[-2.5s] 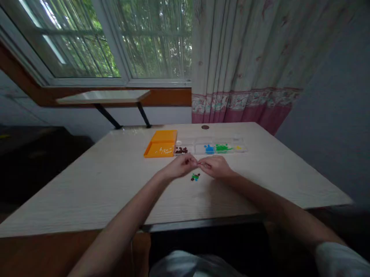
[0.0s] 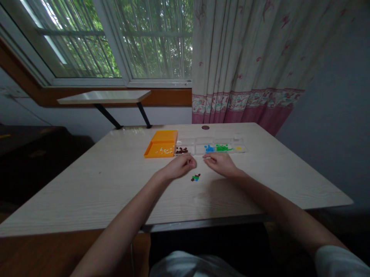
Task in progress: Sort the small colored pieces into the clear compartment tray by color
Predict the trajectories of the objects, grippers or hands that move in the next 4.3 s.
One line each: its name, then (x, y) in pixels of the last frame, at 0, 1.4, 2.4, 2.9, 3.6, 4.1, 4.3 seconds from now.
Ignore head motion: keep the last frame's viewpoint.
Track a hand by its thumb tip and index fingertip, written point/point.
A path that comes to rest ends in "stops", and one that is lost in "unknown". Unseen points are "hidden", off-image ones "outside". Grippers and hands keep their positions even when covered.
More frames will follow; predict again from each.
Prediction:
tiny cream piece: hidden hidden hidden (199, 164) (200, 161) (195, 153) (177, 144)
left hand: (195, 165)/(195, 167) (196, 175)/(199, 175) (199, 170)/(198, 169) (201, 168)/(197, 166) (200, 163)/(199, 161) (195, 155)/(194, 153) (178, 147)/(178, 146)
right hand: (206, 160)/(204, 158) (209, 155)/(207, 154) (215, 153)/(213, 153) (202, 167)/(200, 166) (202, 164)/(200, 162) (202, 176)/(200, 176) (204, 175)/(199, 176)

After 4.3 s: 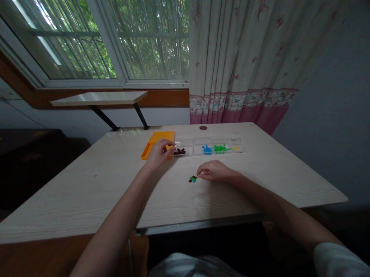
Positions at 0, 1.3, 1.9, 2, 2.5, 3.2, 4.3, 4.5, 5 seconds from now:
flat green brick: (193, 178) (193, 178) (193, 178) (193, 178) (193, 178) (193, 178) (194, 177) (195, 174) (197, 165)
small brown piece: (197, 176) (199, 162) (188, 150) (188, 150) hidden hidden hidden hidden hidden
small brown piece: (195, 177) (195, 177) (195, 177) (195, 176) (195, 168) (198, 161) hidden hidden hidden
left hand: (176, 148)/(175, 146) (199, 165)/(199, 162) (187, 153)/(188, 151) (187, 152)/(187, 150) (183, 151)/(185, 150) (196, 163)/(197, 161) (179, 148)/(179, 144) (189, 157)/(190, 157) (194, 168)/(196, 166)
right hand: (201, 175)/(197, 176) (200, 164)/(200, 163) (196, 179)/(195, 176) (198, 177)/(195, 177) (198, 168)/(197, 169) (199, 162)/(198, 164) (198, 179)/(195, 176) (201, 174)/(197, 174) (201, 167)/(199, 164)

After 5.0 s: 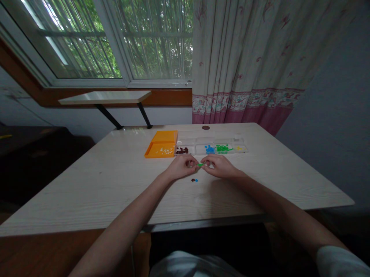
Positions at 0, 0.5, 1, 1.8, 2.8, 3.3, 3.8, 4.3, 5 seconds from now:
flat green brick: (200, 165) (207, 154) (210, 151) hidden hidden hidden hidden hidden hidden
small round brown piece: (193, 180) (193, 180) (194, 180) (197, 162) (201, 164) hidden hidden hidden hidden
tiny dark brown piece: hidden hidden hidden (195, 180) (195, 180) (194, 181) (197, 171) (199, 164) (200, 166)
left hand: (197, 167)/(198, 166) (193, 184)/(194, 177) (194, 184)/(194, 181) (198, 164)/(196, 162) (200, 168)/(198, 164) (195, 186)/(195, 184) (200, 174)/(197, 175) (198, 166)/(199, 165) (201, 169)/(198, 168)
right hand: (204, 167)/(202, 163) (211, 156)/(209, 154) (214, 153)/(212, 150) (214, 153)/(213, 151) (203, 166)/(201, 165) (211, 156)/(208, 155) (216, 149)/(215, 147) (216, 152)/(214, 151) (202, 169)/(200, 168)

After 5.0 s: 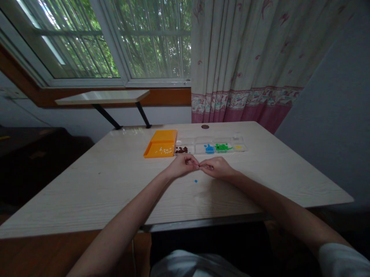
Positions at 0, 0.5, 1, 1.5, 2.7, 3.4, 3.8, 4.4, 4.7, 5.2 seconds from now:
small round blue piece: (196, 181) (196, 181) (196, 178) (196, 176) (199, 174) stops
tiny dark brown piece: (199, 165) (207, 154) (211, 150) (222, 143) hidden (219, 146) (207, 159) (201, 160) (193, 149) (189, 146)
left hand: (200, 168)/(197, 167) (201, 178)/(196, 176) (198, 183)/(197, 182) (195, 179)/(196, 176) (197, 175)/(198, 173) (196, 175)/(201, 173) (200, 170)/(201, 168) (200, 162)/(201, 163) (191, 151)/(192, 151) (186, 148)/(187, 148)
right hand: (202, 168)/(199, 167) (209, 156)/(206, 155) (212, 151)/(209, 149) (224, 143)/(222, 142) (206, 169)/(202, 170) (219, 147)/(219, 147) (206, 159)/(207, 160) (200, 160)/(200, 163) (201, 170)/(202, 170) (204, 173)/(201, 173)

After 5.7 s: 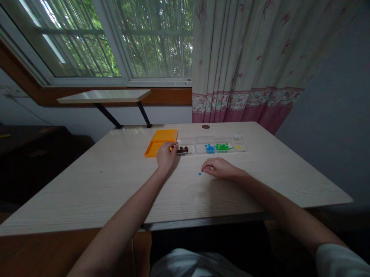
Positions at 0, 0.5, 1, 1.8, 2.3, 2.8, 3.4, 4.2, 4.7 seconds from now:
small round blue piece: (200, 174) (200, 174) (200, 174) (200, 174) (201, 174) (200, 164) (201, 163) (214, 147) hidden
tiny dark brown piece: (202, 171) (202, 164) (201, 161) (193, 150) hidden hidden hidden hidden hidden
left hand: (177, 145)/(178, 144) (199, 165)/(201, 164) (199, 162)/(199, 163) (192, 152)/(192, 151) (180, 147)/(180, 146) (200, 165)/(200, 163) (199, 165)/(199, 164) (197, 166)/(197, 166) (194, 163)/(194, 164)
right hand: (205, 171)/(202, 171) (204, 164)/(203, 164) (204, 163)/(202, 161) (203, 175)/(200, 174) (203, 175)/(200, 175) (203, 165)/(202, 163) (202, 166)/(201, 163) (217, 149)/(216, 146) (213, 152)/(211, 151)

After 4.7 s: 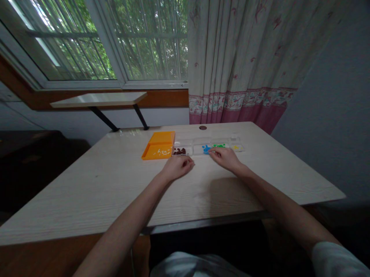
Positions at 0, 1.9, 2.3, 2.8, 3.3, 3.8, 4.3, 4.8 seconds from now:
orange plastic box with hinged lid: (159, 146) (159, 146) (152, 149) (153, 150) (155, 150) (151, 148) stops
small clear plastic box with hinged lid: (182, 148) (182, 148) (182, 148) (182, 148) (177, 149) (174, 151) stops
left hand: (192, 164)/(192, 165) (140, 142)/(141, 140) (147, 158)/(149, 152) (146, 159)/(148, 154) (156, 146)/(158, 143) (166, 156)/(174, 148) (169, 159)/(175, 154) (169, 159)/(174, 156)
right hand: (211, 153)/(209, 152) (195, 176)/(192, 177) (167, 157)/(165, 154) (164, 155)/(163, 154) (184, 135)/(182, 130) (184, 150)/(184, 147) (186, 154)/(182, 152) (185, 155)/(182, 153)

